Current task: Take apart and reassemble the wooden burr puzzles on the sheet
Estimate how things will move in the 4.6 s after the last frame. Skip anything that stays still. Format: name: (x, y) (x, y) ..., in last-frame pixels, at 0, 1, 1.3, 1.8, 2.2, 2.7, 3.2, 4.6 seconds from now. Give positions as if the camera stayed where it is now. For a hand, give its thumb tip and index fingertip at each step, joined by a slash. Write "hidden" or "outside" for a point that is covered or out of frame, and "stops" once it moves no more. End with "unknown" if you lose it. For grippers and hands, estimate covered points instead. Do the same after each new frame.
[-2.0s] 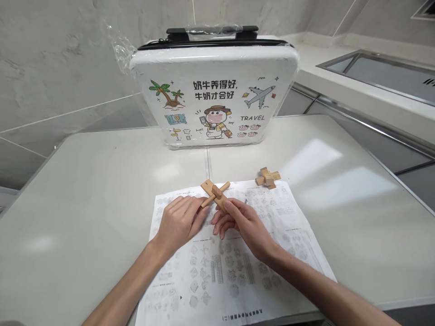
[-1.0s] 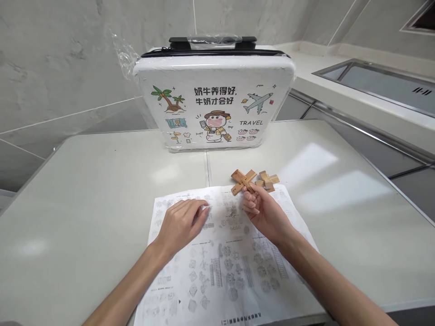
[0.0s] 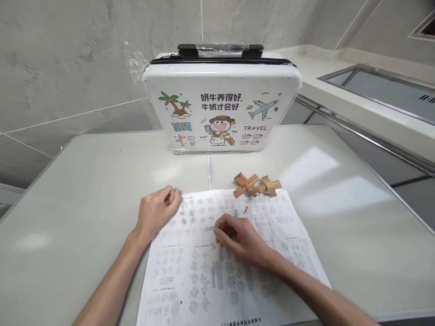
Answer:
left hand: (177, 193)/(166, 206) (172, 191)/(161, 204) (171, 192)/(160, 205) (172, 192)/(160, 205) (172, 192)/(160, 205) (167, 192)/(156, 206) (161, 197)/(152, 212) (166, 206)/(157, 220)
right hand: (215, 231)/(218, 238) (212, 236)/(216, 244) (211, 238)/(215, 246) (212, 242)/(215, 249) (212, 240)/(214, 247) (210, 240)/(214, 246) (210, 239)/(214, 246) (276, 194)/(265, 192)

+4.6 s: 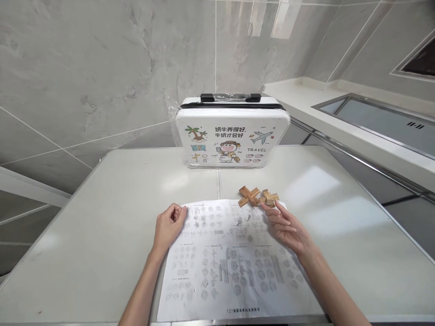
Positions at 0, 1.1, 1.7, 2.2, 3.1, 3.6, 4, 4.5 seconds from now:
light wooden burr puzzle: (269, 198) (233, 263) (233, 259) (226, 257) (213, 251) (222, 262) (226, 250) (226, 250)
left hand: (186, 209)/(179, 220) (226, 264)/(242, 245) (253, 284)/(236, 243) (242, 270)/(227, 238) (220, 261)/(209, 235) (237, 281)/(224, 243) (230, 264)/(216, 238) (228, 260)/(216, 237)
right hand: (275, 203)/(266, 202) (238, 270)/(239, 290) (237, 261)/(230, 258) (236, 259)/(228, 244) (233, 255)/(232, 252) (230, 264)/(224, 255) (242, 254)/(238, 249) (241, 248)/(238, 241)

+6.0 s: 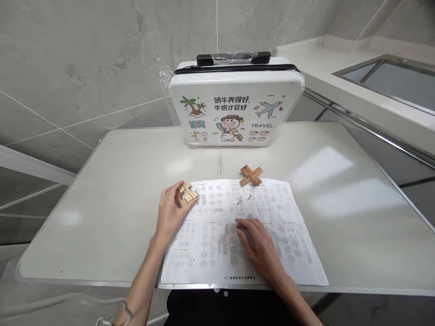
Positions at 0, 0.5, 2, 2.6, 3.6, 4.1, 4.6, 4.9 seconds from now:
dark wooden cross puzzle: (251, 176) (251, 176) (231, 217) (225, 242) (228, 245) (229, 245) (227, 238) (224, 234)
left hand: (197, 199)/(185, 183) (192, 193)/(183, 179) (219, 248)/(209, 213) (235, 277)/(224, 220) (240, 270)/(225, 223) (239, 267)/(224, 221) (232, 245)/(223, 217) (223, 241)/(215, 214)
right hand: (240, 232)/(234, 223) (240, 231)/(234, 224) (241, 225)/(251, 242) (234, 238)/(233, 255) (243, 241)/(235, 241) (244, 242)/(236, 241) (228, 258)/(240, 214) (234, 250)/(244, 213)

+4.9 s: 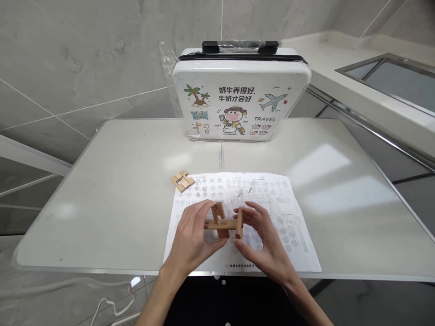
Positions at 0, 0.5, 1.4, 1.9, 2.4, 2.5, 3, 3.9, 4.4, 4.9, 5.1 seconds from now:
dark wooden cross puzzle: (225, 224) (214, 219) (223, 228) (222, 229) (227, 228) (227, 228) (228, 230) (228, 231) (232, 222) stops
left hand: (223, 230)/(217, 203) (215, 228)/(201, 199) (231, 247)/(225, 206) (229, 239)/(233, 216) (227, 233)/(237, 225) (227, 233)/(236, 224) (219, 229)/(233, 217) (221, 222)/(230, 214) (222, 213)/(219, 215) (226, 211)/(212, 225) (227, 211)/(213, 223)
right hand: (235, 238)/(245, 203) (230, 235)/(233, 205) (239, 233)/(232, 230) (238, 233)/(233, 233) (241, 227)/(237, 226) (241, 227)/(237, 226) (244, 226)/(239, 227) (249, 235)/(245, 236) (255, 217)/(250, 218) (245, 211)/(243, 211) (243, 213)/(241, 209)

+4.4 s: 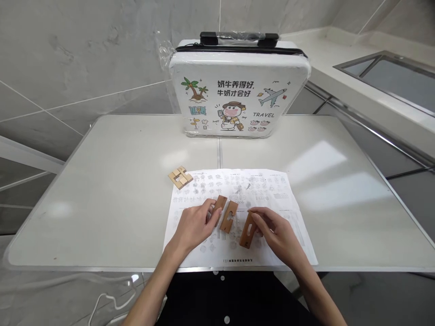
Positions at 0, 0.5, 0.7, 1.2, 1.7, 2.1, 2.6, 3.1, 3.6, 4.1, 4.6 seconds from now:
dark wooden cross puzzle: (230, 218) (230, 217) (230, 217) (233, 216) (232, 215) (206, 203) (190, 198) stops
left hand: (220, 210)/(217, 211) (224, 207)/(210, 222) (225, 207)/(211, 220) (241, 225)/(233, 198) (239, 226)/(238, 197) (209, 214)/(210, 190) (192, 211)/(193, 188) (166, 205)/(164, 212) (169, 206)/(165, 217) stops
right hand: (253, 213)/(248, 215) (243, 207)/(242, 208) (241, 209)/(240, 206) (243, 210)/(240, 205) (244, 211)/(239, 207) (242, 212)/(239, 209) (242, 212)/(239, 210) (266, 218)/(261, 221) (264, 222)/(259, 225) stops

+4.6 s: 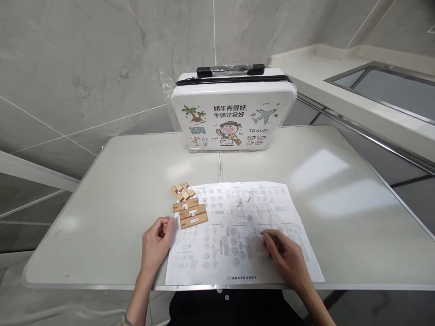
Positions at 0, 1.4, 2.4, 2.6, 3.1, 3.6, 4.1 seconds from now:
light wooden burr puzzle: (182, 192) (182, 192) (181, 190) (180, 189) (237, 224) (242, 229) (241, 233)
left hand: (174, 221)/(170, 232) (174, 217)/(171, 228) (190, 193)/(182, 182) (188, 191)/(180, 180) (248, 239)/(247, 213) (245, 248)/(242, 214) (242, 254)/(231, 222)
right hand: (265, 236)/(261, 239) (264, 237)/(260, 241) (265, 236)/(261, 240) (265, 236)/(261, 241) (265, 235)/(261, 239) (254, 244)/(254, 235) (258, 244)/(255, 242)

